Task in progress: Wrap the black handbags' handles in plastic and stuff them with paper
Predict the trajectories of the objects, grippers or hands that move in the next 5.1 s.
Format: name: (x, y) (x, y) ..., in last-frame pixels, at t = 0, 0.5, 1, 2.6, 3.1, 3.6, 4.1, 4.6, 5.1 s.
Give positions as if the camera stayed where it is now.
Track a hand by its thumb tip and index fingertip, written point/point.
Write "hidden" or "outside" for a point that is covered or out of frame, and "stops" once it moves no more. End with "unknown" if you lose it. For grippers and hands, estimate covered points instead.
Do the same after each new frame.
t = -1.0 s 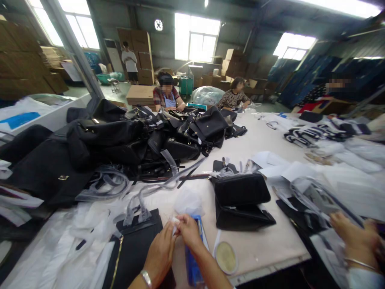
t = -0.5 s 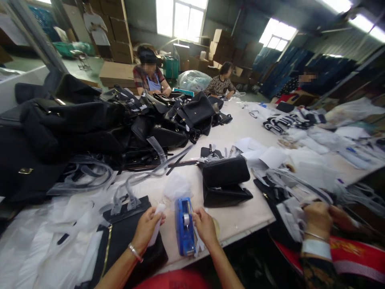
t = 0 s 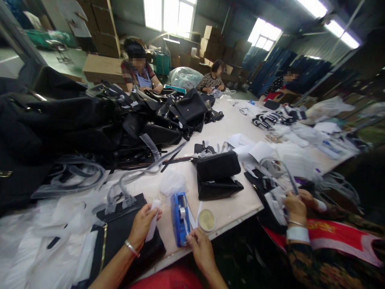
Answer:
left hand: (159, 207)/(158, 207) (160, 207)/(158, 208) (160, 206)/(160, 207) (155, 207)/(161, 206) (150, 215)/(158, 211) (155, 216)/(158, 217) stops
right hand: (190, 236)/(190, 241) (190, 244)/(191, 253) (190, 224)/(186, 227) (154, 197)/(158, 200) (156, 217)/(153, 214) (152, 234)/(153, 216) (191, 234)/(190, 239) (190, 245)/(191, 253) (194, 248)/(193, 255)

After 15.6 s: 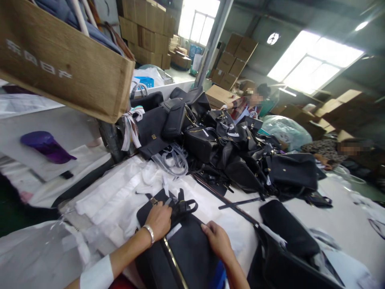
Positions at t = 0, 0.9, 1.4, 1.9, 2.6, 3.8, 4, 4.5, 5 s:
black backpack with gold zippers: (174, 250) (156, 258) (161, 250) (167, 242) (177, 225) (182, 205) (181, 204) (181, 203) (182, 200)
left hand: (168, 216)/(169, 219) (158, 206)/(160, 202) (150, 192)/(148, 189) (162, 195)/(160, 192) (197, 209)/(194, 211) (196, 208)/(188, 217) (194, 209)/(188, 216) (198, 204)/(197, 203) (196, 206)/(197, 207)
right hand: (204, 224)/(207, 233) (187, 272)/(184, 279) unknown

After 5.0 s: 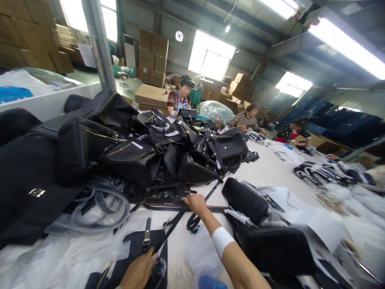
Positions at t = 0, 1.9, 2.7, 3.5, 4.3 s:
black backpack with gold zippers: (129, 267) outside outside outside outside
left hand: (154, 257)/(158, 252) outside outside outside outside

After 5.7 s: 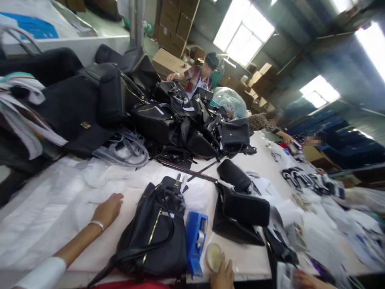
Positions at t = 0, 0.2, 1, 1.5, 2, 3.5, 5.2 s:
black backpack with gold zippers: (155, 231) (155, 231) (155, 231) (155, 231) (155, 231) (145, 225) (144, 223)
small clear plastic sheet: hidden hidden (118, 204) (98, 217) (107, 238) (82, 235) (99, 227)
left hand: (122, 200)/(124, 199) (132, 200)/(139, 191) (113, 199)/(112, 204) (86, 204)/(85, 208) (107, 233)/(118, 229) (79, 236)/(79, 240) (100, 230)/(98, 234)

